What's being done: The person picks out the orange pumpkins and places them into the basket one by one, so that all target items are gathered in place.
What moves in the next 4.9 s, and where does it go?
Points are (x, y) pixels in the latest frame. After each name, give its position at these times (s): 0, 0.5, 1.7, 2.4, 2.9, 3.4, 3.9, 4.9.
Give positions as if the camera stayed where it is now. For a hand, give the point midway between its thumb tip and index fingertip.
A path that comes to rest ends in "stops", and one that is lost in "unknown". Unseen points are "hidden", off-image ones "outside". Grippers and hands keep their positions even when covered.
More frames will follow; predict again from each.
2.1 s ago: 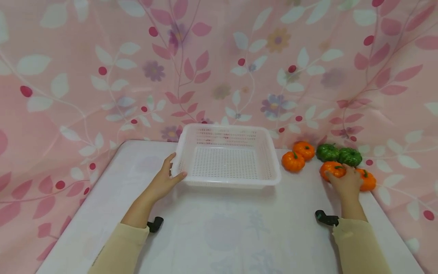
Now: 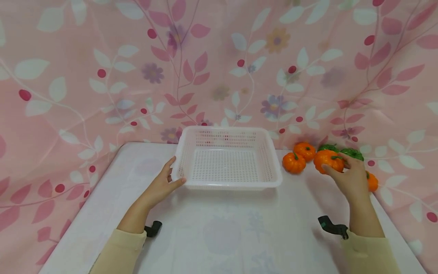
small orange pumpkin: (328, 162) (314, 157) (271, 153) (247, 153) (232, 158) (219, 160) (210, 158) (205, 168)
right hand: (331, 158) (315, 152) (270, 151) (246, 152) (230, 157) (216, 159) (208, 157) (204, 165)

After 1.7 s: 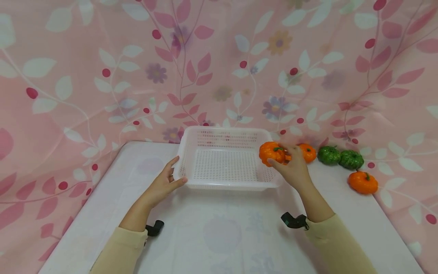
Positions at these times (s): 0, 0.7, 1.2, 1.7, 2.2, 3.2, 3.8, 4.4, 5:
small orange pumpkin: (272, 154) (249, 153) (234, 158) (220, 159) (212, 158) (206, 167) stops
right hand: (272, 152) (247, 153) (231, 157) (218, 158) (209, 157) (205, 165) (204, 165) (204, 164) (207, 159)

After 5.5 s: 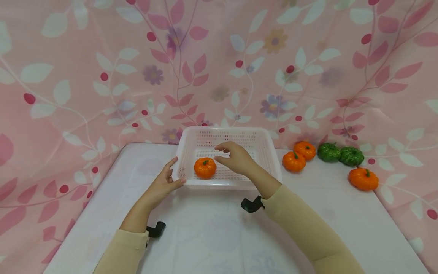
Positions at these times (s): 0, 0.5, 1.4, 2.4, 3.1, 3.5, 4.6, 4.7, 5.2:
right hand: (213, 155) (224, 151) (260, 149) (292, 153) (299, 156) stops

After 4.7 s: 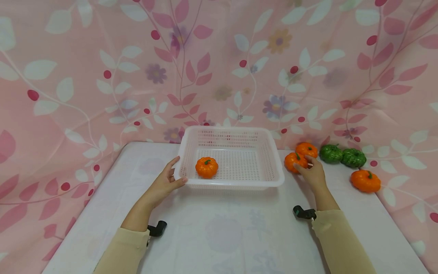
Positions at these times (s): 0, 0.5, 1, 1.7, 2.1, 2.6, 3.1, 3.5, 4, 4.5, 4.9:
small orange pumpkin: (295, 163) (296, 163) (296, 162) (301, 158) (303, 156) (303, 150) (297, 144) (287, 139) (268, 139) (251, 138) (241, 139)
right hand: (301, 160) (301, 160) (301, 160) (305, 156) (307, 153) (307, 148) (302, 141) (291, 136) (272, 136) (253, 135) (242, 136)

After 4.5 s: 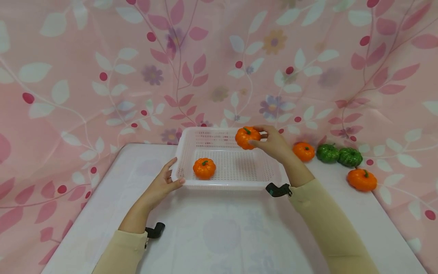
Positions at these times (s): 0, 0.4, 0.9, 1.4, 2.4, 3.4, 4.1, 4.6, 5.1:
small orange pumpkin: (248, 138) (238, 140) (231, 141) (225, 145) (222, 154) stops
right hand: (250, 135) (239, 137) (231, 137) (225, 141) (223, 150) (222, 148) (227, 137) (236, 138) (246, 143)

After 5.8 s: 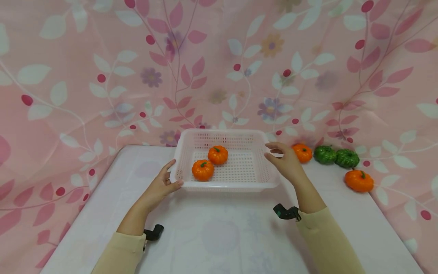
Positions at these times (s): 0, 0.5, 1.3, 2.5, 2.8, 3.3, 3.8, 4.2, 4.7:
right hand: (265, 150) (280, 153) (302, 156) (308, 152) stops

